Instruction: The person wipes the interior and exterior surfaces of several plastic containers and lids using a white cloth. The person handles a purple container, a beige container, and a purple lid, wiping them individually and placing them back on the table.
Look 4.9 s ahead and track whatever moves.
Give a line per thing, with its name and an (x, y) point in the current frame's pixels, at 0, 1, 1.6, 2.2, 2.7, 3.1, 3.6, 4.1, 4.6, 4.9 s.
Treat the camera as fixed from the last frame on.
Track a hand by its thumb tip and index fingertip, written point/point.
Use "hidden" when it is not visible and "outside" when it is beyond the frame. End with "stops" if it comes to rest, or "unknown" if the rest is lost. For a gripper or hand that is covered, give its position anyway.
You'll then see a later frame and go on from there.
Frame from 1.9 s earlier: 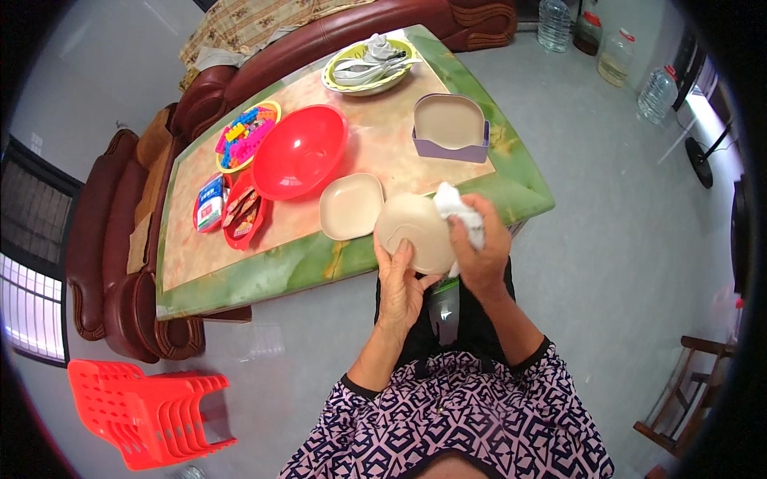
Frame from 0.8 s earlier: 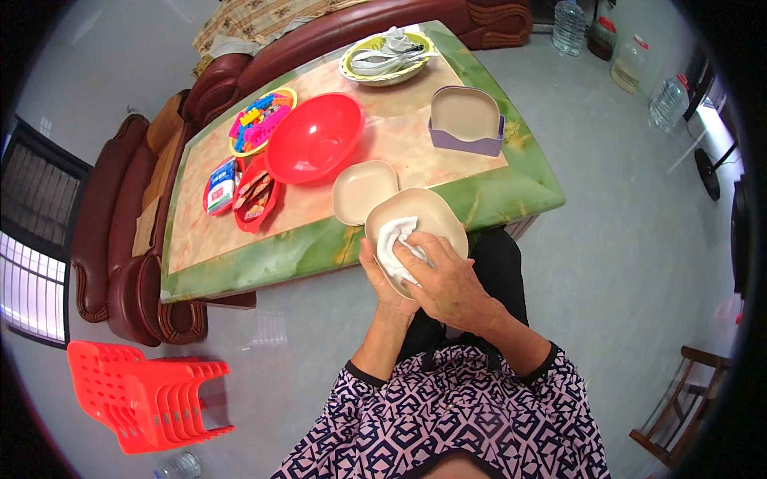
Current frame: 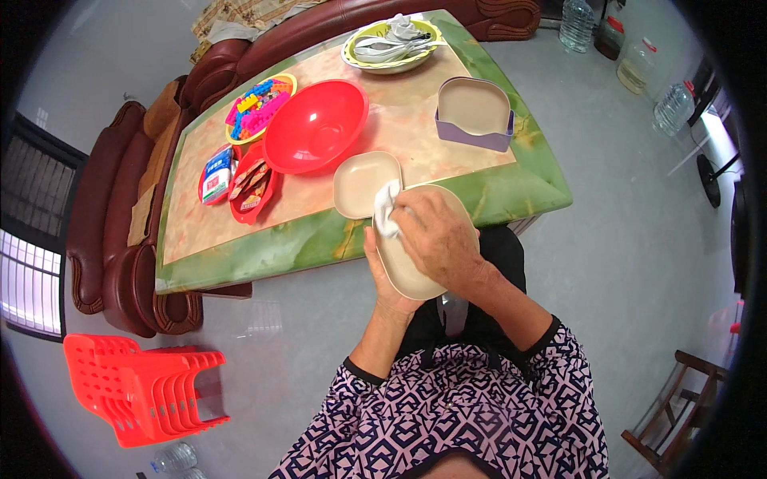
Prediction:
beige square plate: (425, 242) (401, 234) (410, 240) (406, 240) (408, 241) (412, 238) (411, 240) (403, 238) (415, 230) (427, 228)
white cloth: (387, 208) (380, 274) (424, 210) (416, 228) (407, 209) (387, 207) (367, 226) (429, 229) (414, 272) (436, 285)
left hand: (357, 231)/(405, 202) (338, 236)/(391, 203) (345, 231)/(388, 201) (342, 233)/(388, 202) (346, 235)/(395, 203) (351, 235)/(397, 205) (344, 237)/(393, 206) (349, 234)/(384, 204) (373, 236)/(399, 215) (411, 232)/(409, 217)
right hand: (408, 237)/(404, 219) (411, 300)/(389, 281) (452, 240)/(440, 212) (439, 262)/(429, 231) (421, 241)/(419, 214) (391, 250)/(383, 212) (396, 262)/(378, 232) (430, 266)/(430, 238) (419, 290)/(416, 279) (437, 284)/(437, 276)

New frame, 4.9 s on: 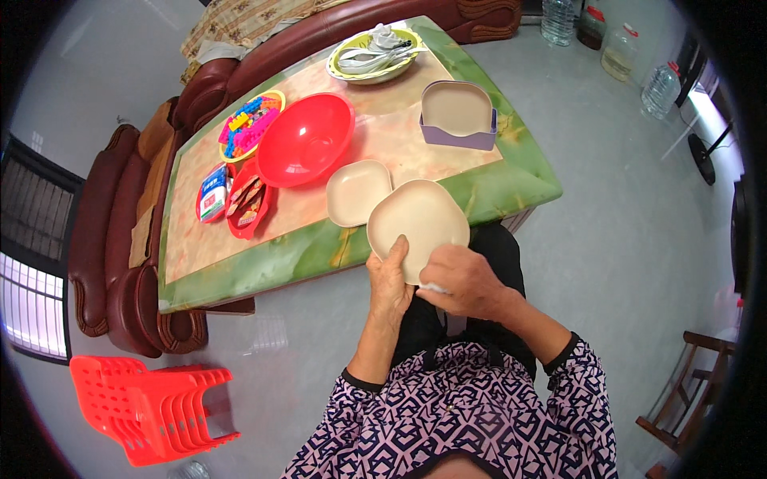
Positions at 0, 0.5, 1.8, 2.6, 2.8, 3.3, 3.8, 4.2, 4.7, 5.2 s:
beige square plate: (418, 231) (429, 229) (473, 238) (480, 268) (477, 259) (450, 231) (465, 243) (451, 232) (464, 231) (456, 231)
white cloth: (430, 285) (441, 270) (489, 241) (481, 209) (503, 224) (490, 256) (489, 204) (490, 233) (448, 209) (468, 201)
left hand: (403, 236)/(400, 222) (418, 234)/(406, 216) (454, 232)/(453, 212) (462, 245)/(467, 228) (460, 243)/(462, 225) (426, 228)/(426, 210) (453, 231)/(452, 215) (426, 220)/(428, 211) (423, 222)/(437, 209) (419, 224)/(426, 208)
right hand: (432, 284)/(430, 276) (452, 274)/(446, 265) (485, 283)/(486, 246) (480, 230)/(485, 200) (495, 228)/(511, 204) (483, 244)/(482, 237) (490, 212)/(491, 185) (487, 228)/(495, 212) (448, 236)/(451, 204) (469, 232)/(470, 217)

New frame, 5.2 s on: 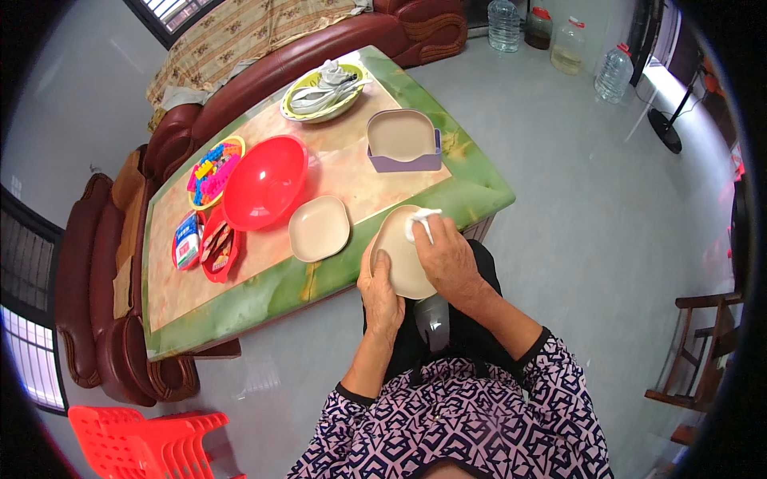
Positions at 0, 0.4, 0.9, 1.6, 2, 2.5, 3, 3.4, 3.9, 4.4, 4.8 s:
beige square plate: (412, 251) (415, 249) (468, 243) (475, 239) (447, 233) (402, 217) (403, 217) stops
white cloth: (419, 222) (422, 226) (464, 242) (480, 210) (426, 242) (403, 248) (413, 201) (392, 193) (383, 211) (423, 202) (404, 193)
left hand: (375, 250)/(381, 234) (389, 247)/(390, 228) (439, 227)/(448, 216) (445, 227)/(456, 212) (401, 230)/(420, 218) (370, 222)/(374, 207) (383, 222)/(377, 205) (379, 214)/(379, 202) (367, 212)/(382, 208) (383, 221)/(381, 208) (381, 215)/(386, 208)
right hand: (425, 250)/(424, 236) (426, 253)/(418, 233) (463, 265)/(461, 235) (474, 233)/(480, 209) (434, 259)/(427, 231) (418, 254)/(406, 236) (420, 224)/(414, 210) (401, 214)/(389, 195) (397, 237)/(379, 224) (424, 231)/(426, 225) (409, 211)/(403, 190)

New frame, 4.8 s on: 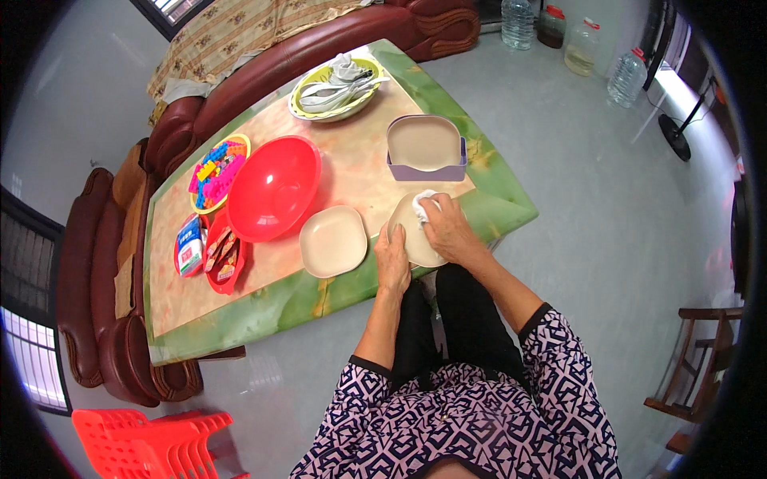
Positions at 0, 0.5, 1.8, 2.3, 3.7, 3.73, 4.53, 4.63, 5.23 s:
beige square plate: (425, 229) (422, 229) (427, 229) (424, 227) (394, 249) (399, 246) (422, 153) (421, 145) (421, 145)
white cloth: (423, 205) (412, 256) (412, 202) (420, 256) (444, 212) (444, 212) (430, 209) (427, 208) (418, 206)
left hand: (397, 226)/(402, 218) (390, 228)/(399, 221) (385, 221)/(402, 216) (392, 228)/(398, 221) (364, 256)/(366, 243) (369, 253)/(373, 241) (444, 241)/(435, 220) (439, 237)/(429, 216) (318, 264)/(308, 267)
right hand: (428, 224)/(422, 202) (435, 273)/(407, 262) (413, 230)/(405, 202) (432, 265)/(409, 255) (432, 237)/(436, 236) (436, 234)/(440, 235) (456, 150)/(460, 131) (455, 156)/(465, 131) (428, 229)/(413, 211)

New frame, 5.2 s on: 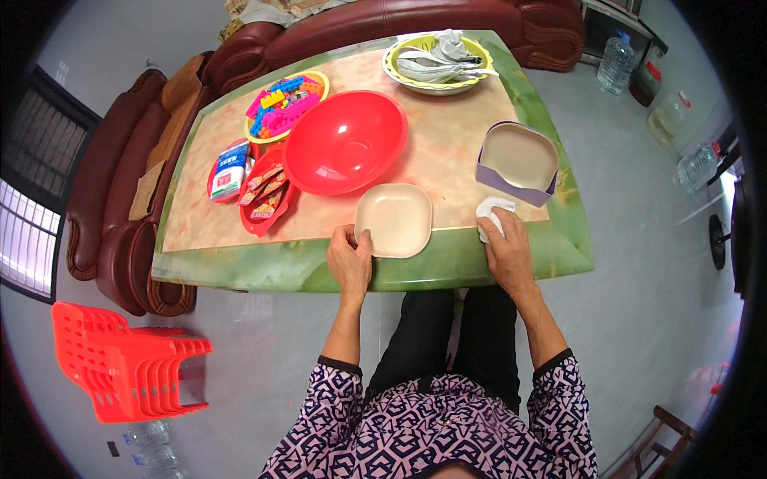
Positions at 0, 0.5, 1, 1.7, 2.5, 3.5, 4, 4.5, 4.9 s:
white cloth: (493, 216) (499, 218) (520, 233) (469, 219) (486, 235) (456, 244) (485, 213) (458, 256) (491, 222)
beige square plate: (394, 220) (378, 221) (464, 240) (484, 240) (474, 242) stops
left hand: (367, 233)/(354, 232) (340, 226)/(339, 227) (425, 236)/(421, 236) (453, 237)/(456, 240) (450, 236)/(455, 229) (430, 218)/(461, 218) (441, 223)/(465, 218) (435, 222)/(461, 223) (445, 227)/(459, 220)
right hand: (490, 240)/(485, 218) (500, 239)/(495, 219) (512, 248)/(527, 221) (459, 240)/(462, 219) (489, 246)/(491, 237) (456, 260)/(450, 236) (482, 235)/(489, 206) (462, 270)/(453, 253) (489, 245)/(492, 229)

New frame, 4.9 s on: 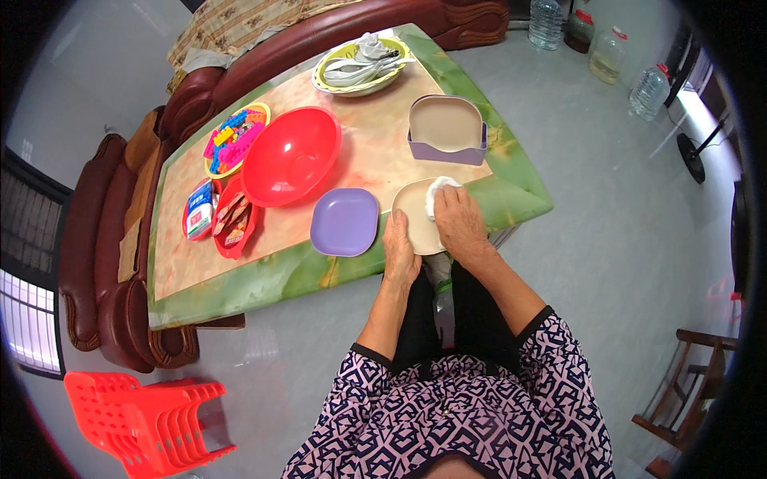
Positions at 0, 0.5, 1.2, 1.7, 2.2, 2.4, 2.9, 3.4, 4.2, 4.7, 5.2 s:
white cloth: (437, 193) (446, 183) (455, 193) (439, 196) (418, 238) (445, 241) (455, 231) (418, 233) (439, 267) (407, 284) (425, 272)
beige square plate: (428, 217) (434, 219) (431, 219) (432, 217) (433, 218) (432, 220) (436, 241) (429, 251) (412, 256) (418, 252) (425, 231)
left hand: (396, 209)/(409, 200) (416, 217)/(412, 194) (413, 219)/(408, 197) (410, 211)/(405, 194) (405, 210)/(412, 201) (406, 214)/(413, 204) (407, 241)/(415, 223) (388, 254)/(406, 235) (371, 253)/(386, 234) (383, 254)/(391, 237) (415, 253)/(426, 230)
right hand: (444, 215)/(442, 200) (450, 199)/(449, 186) (454, 210)/(458, 208) (440, 202)/(442, 191) (425, 255)/(417, 243) (450, 259)/(452, 254) (454, 252)/(461, 228) (423, 262)/(417, 236) (452, 288)/(441, 275) (421, 309)/(411, 298) (434, 302)/(425, 276)

